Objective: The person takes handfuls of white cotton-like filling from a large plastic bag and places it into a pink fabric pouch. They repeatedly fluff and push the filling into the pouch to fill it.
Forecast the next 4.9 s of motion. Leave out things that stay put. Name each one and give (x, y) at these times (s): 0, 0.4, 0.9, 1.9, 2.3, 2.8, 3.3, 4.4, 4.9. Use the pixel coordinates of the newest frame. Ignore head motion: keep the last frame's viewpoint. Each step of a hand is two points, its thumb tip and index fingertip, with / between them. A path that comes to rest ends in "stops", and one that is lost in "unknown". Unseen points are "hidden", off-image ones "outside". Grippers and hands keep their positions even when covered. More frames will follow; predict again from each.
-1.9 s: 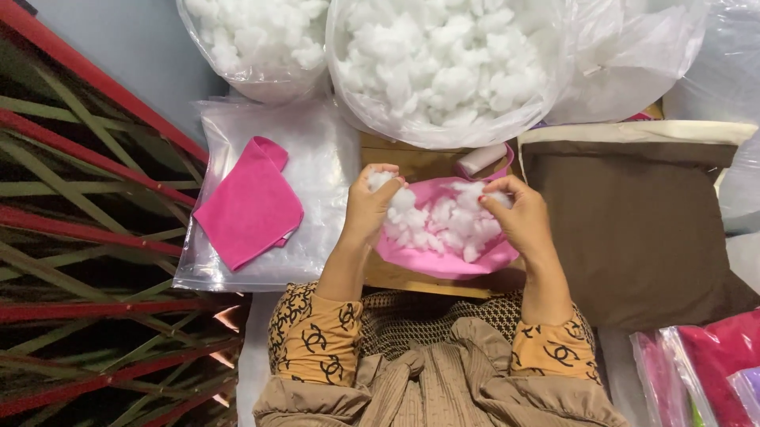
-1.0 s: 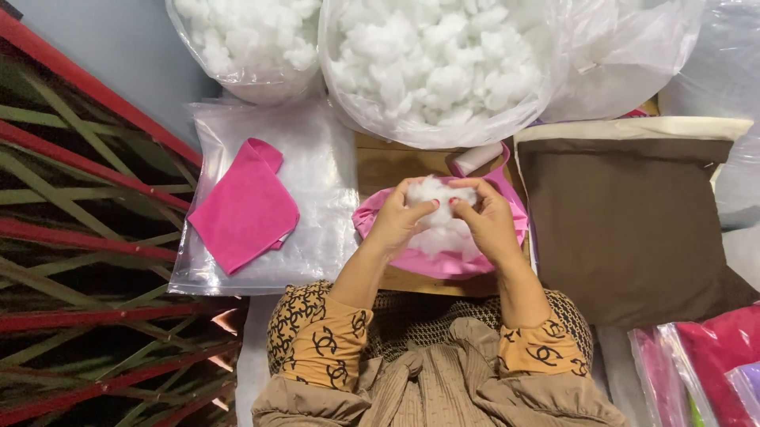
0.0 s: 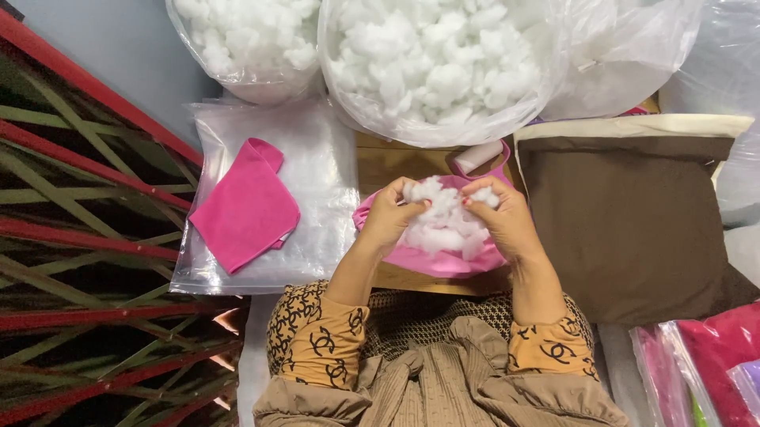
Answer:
handful of white filling: (444, 206) (442, 215) (448, 217) (451, 208) (464, 207) (448, 221) (463, 212) (457, 223) (469, 214)
left hand: (429, 208)/(424, 193) (441, 228)/(433, 191) (416, 218)/(421, 189) (429, 197)/(431, 192) (423, 204)/(420, 199) (431, 222)/(435, 202) (444, 204)/(449, 200) (436, 246)/(436, 221) (470, 234)/(461, 196)
right hand: (458, 203)/(462, 187) (435, 223)/(431, 204) (486, 206)/(483, 189) (463, 212)/(463, 203) (496, 194)/(499, 182) (463, 213)/(459, 201) (478, 206)/(478, 192) (490, 226)/(479, 202) (475, 215)/(471, 188)

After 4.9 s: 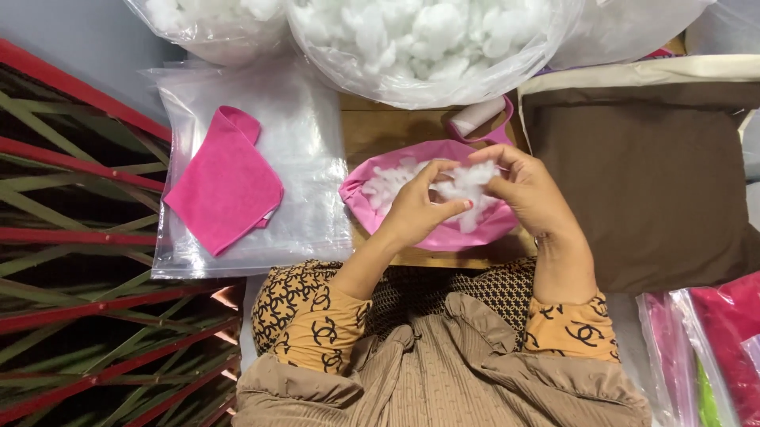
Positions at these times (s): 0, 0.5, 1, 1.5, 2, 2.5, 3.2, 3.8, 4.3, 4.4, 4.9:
handful of white filling: (465, 185) (458, 193) (439, 196) (428, 196) (446, 201) (446, 201) (446, 201) hidden hidden hidden hidden
handful of white filling: hidden hidden hidden hidden hidden (459, 10) (442, 125) (430, 161) (442, 168) (441, 172) (450, 180)
left hand: (467, 207)/(457, 164) (430, 182)/(429, 175) (429, 221)/(435, 181) (421, 220)/(415, 178) (422, 149)/(412, 115) (432, 51)/(434, 40) (419, 124)/(427, 127) (422, 175)/(416, 162) (433, 196)/(442, 192) (441, 194)/(444, 191) (410, 181)/(419, 156)
right hand: (472, 186)/(468, 156) (511, 180)/(503, 166) (454, 216)/(447, 179) (437, 225)/(428, 177) (450, 156)/(446, 121) (483, 21)/(481, 21) (458, 153)/(450, 136) (455, 174)/(449, 159) (429, 182)/(439, 135) (428, 182)/(428, 158) (469, 158)/(472, 153)

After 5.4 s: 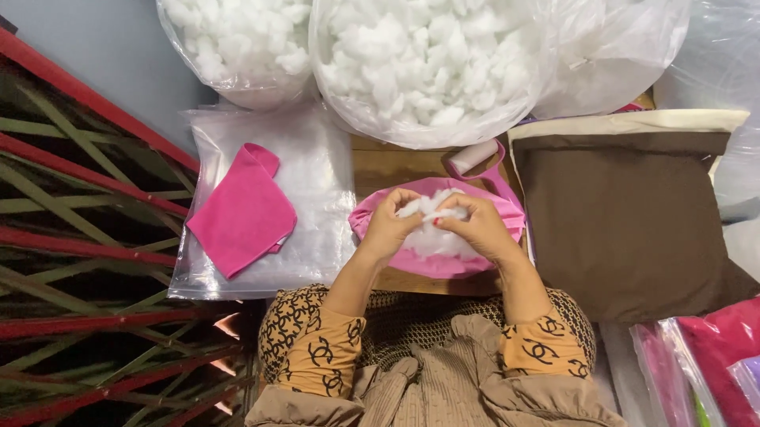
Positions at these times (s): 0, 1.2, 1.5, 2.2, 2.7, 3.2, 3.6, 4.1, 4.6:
handful of white filling: (433, 213) (467, 209) (460, 207) (440, 224) (445, 221) (436, 227) (432, 226) (430, 227) (446, 227)
left hand: (427, 215)/(420, 197) (471, 245)/(449, 193) (447, 226)/(446, 209) (412, 216)/(410, 198) (419, 211)/(422, 200) (426, 219)/(422, 215) (413, 237)/(417, 218) (400, 251)/(410, 216) (421, 249)/(433, 219)
right hand: (430, 222)/(433, 212) (485, 196)/(477, 171) (462, 203)/(470, 169) (469, 224)/(455, 206) (471, 208)/(468, 191) (453, 232)/(448, 218) (446, 255)/(438, 218) (448, 258)/(438, 224) (470, 249)/(462, 212)

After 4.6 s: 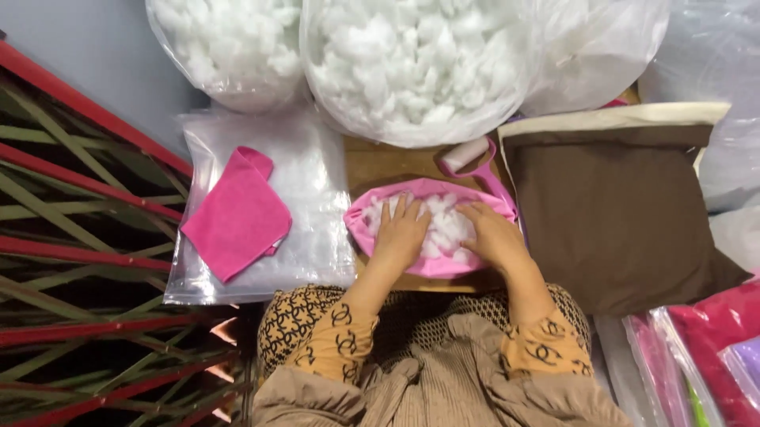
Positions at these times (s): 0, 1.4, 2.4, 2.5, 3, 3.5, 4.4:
handful of white filling: hidden (434, 77) (431, 204) (435, 197) (453, 190) (444, 206) (420, 212)
left hand: (416, 246)/(427, 216) (430, 79)/(427, 64) (427, 193)/(427, 185) (433, 192)/(428, 182) (439, 211)/(443, 187) (448, 212)/(445, 199) (396, 217)/(406, 187)
right hand: (464, 245)/(456, 208) (453, 73)/(456, 45) (435, 218)/(437, 193) (444, 209)/(444, 196) (459, 191)/(464, 183) (448, 226)/(451, 214) (439, 218)/(433, 199)

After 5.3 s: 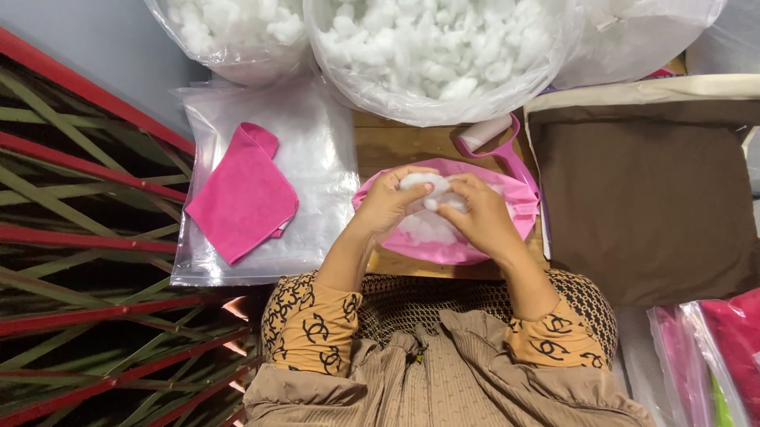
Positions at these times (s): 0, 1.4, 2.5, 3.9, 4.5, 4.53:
handful of white filling: (429, 190) (464, 192) (447, 207) (456, 214) stops
handful of white filling: hidden hidden hidden (451, 12) (450, 154) (451, 158)
left hand: (435, 185)/(437, 170) (454, 200)/(448, 175) (443, 211)/(445, 194) (428, 31)/(426, 25) (436, 145)/(434, 127) (441, 154)/(438, 136)
right hand: (435, 211)/(438, 193) (481, 203)/(473, 160) (456, 206)/(453, 189) (469, 26)/(469, 4) (507, 138)/(503, 114) (493, 150)/(493, 121)

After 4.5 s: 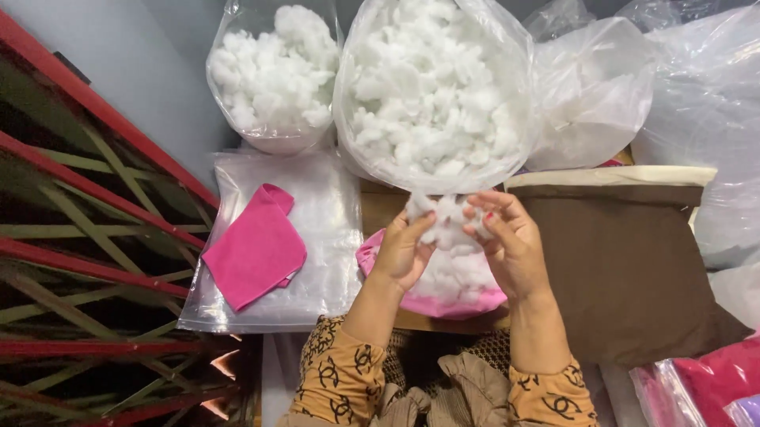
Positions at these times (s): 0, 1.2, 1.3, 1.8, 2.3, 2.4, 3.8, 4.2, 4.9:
handful of white filling: (445, 219) (468, 234) (473, 235) (434, 253) (447, 254) (449, 254) (423, 245) (434, 256) (425, 254)
left hand: (437, 216)/(434, 202) (439, 260)/(444, 243) (426, 245)/(433, 234) (445, 245)/(438, 233) (421, 253)/(427, 236) (420, 260)/(430, 231) (413, 239)/(413, 228) (425, 267)/(436, 244) (409, 246)/(414, 230)
right hand: (479, 213)/(479, 192) (478, 245)/(480, 229) (489, 245)/(491, 228) (442, 269)/(431, 257) (486, 236)/(481, 223) (485, 239)/(482, 222) (455, 251)/(447, 237) (437, 251)/(434, 233) (453, 253)/(441, 241)

